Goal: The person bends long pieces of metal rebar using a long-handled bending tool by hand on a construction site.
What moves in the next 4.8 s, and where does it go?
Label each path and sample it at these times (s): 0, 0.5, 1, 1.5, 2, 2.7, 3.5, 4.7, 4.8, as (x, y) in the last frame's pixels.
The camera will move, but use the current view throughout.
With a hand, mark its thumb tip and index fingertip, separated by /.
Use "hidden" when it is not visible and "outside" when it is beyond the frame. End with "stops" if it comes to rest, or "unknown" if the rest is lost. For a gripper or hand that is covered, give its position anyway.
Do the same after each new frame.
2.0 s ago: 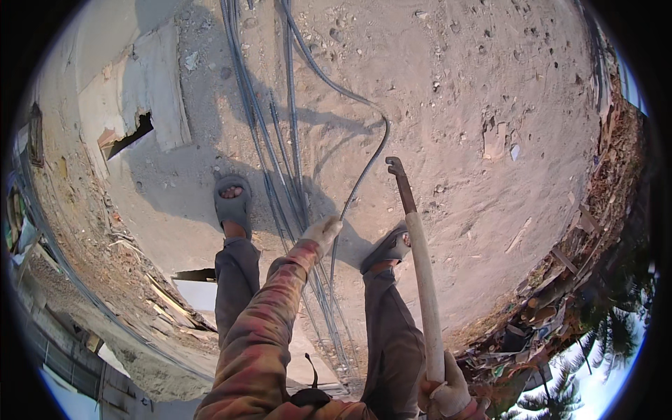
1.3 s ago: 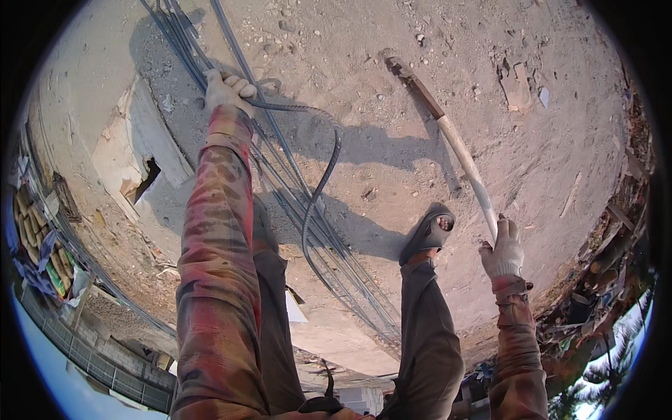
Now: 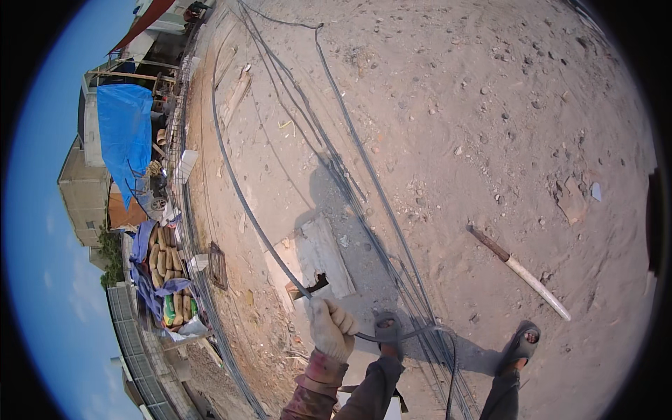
long bent steel rebar: (450, 334) (462, 291) (460, 294) (462, 295) (460, 295) (463, 297) (462, 294) (457, 304) (454, 305)
long-handled rebar bending tool: (521, 271) (521, 271) (521, 271) (521, 271) (521, 271) (521, 271) (521, 267) (471, 386) (457, 381)
left hand: (326, 287)/(340, 303) (383, 250)/(391, 254) (375, 254)/(380, 250) (394, 247)/(396, 253) (395, 242)/(398, 243) (405, 231)/(407, 228) (383, 244)/(391, 248) (406, 244)/(415, 249) (403, 245)/(412, 248)
right hand: (440, 415)/(446, 410) (465, 364)/(465, 367) (459, 367)/(459, 368) (477, 358)/(477, 362) (488, 355)/(491, 356) (489, 344)/(491, 341) (552, 304)/(556, 287) outside outside/(513, 414)

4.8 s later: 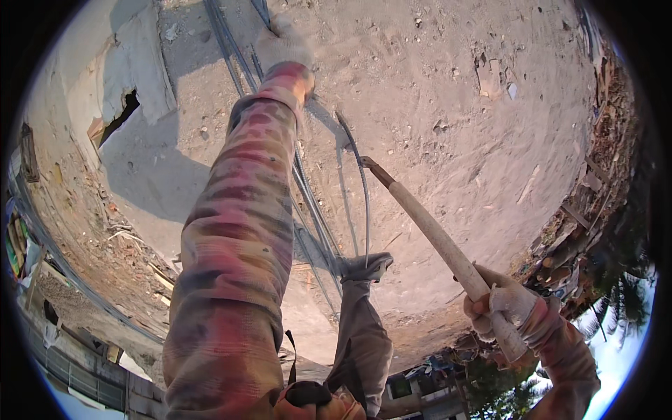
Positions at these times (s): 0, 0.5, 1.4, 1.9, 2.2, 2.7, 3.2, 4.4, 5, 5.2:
long bent steel rebar: (339, 115) (333, 110) (340, 114) (336, 108) (327, 100) (345, 120) (348, 126) (336, 110) (345, 121) (343, 120)
long-handled rebar bending tool: (436, 236) (422, 208) (433, 250) (484, 322) (467, 296) (455, 322) (475, 418) (473, 280) (465, 250) (440, 238)
left hand: (278, 14)/(286, 28) (290, 15)/(296, 26) (277, 16)/(278, 27) (259, 8)/(259, 17) (239, 15)/(237, 22) (231, 17)/(260, 34) outside/(317, 10) outside outside/(307, 4) outside/(296, 12)
right hand: (482, 306)/(460, 281) (502, 275)/(470, 255) (474, 323)/(471, 302) (484, 370)/(490, 355) (468, 358)/(475, 343) (467, 375)/(474, 360) (463, 371)/(463, 347) (447, 354)/(448, 338) (486, 327)/(474, 273) (480, 334)/(471, 277)

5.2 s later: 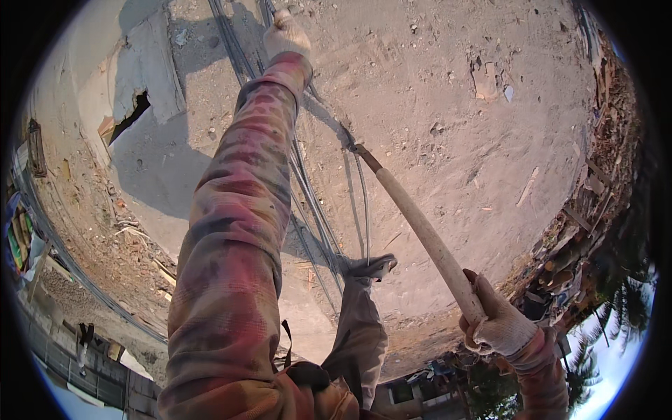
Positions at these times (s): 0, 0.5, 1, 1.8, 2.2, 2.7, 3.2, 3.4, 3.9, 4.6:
long bent steel rebar: (342, 126) (343, 128) (346, 132) (353, 147) (349, 136) (350, 139) (351, 134) (353, 138) (346, 120) (331, 122)
long-handled rebar bending tool: (422, 229) (418, 236) (415, 245) (389, 238) (385, 232) (385, 233) (387, 223) (398, 228) (399, 235) (401, 225)
left hand: (284, 10)/(298, 23) (297, 7)/(302, 16) (339, 78)/(312, 78) (411, 268)/(399, 258) (406, 269)/(395, 258) (404, 267)/(394, 255) (410, 261)/(398, 253) (413, 234)/(386, 223) outside/(273, 6) (316, 29)/(319, 38)
right hand: (470, 328)/(462, 274) (463, 337)/(459, 295) (437, 323)/(441, 306) (404, 316)/(403, 289) (399, 312)/(405, 282) (398, 309)/(401, 283) (404, 292)/(407, 270) (421, 297)/(420, 278) (423, 321)/(425, 306) (445, 312)/(445, 288)

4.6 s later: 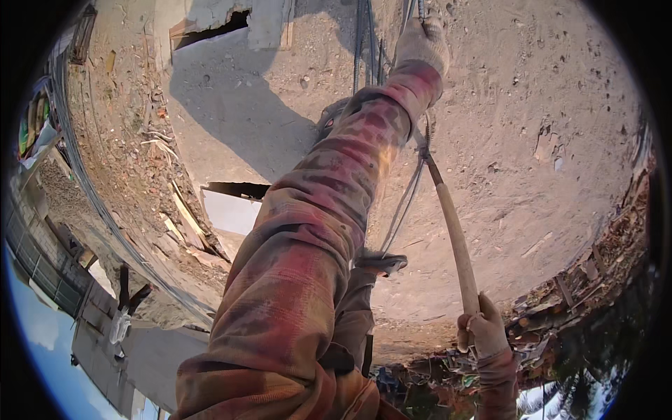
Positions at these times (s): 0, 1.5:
long bent steel rebar: (428, 126) (424, 154)

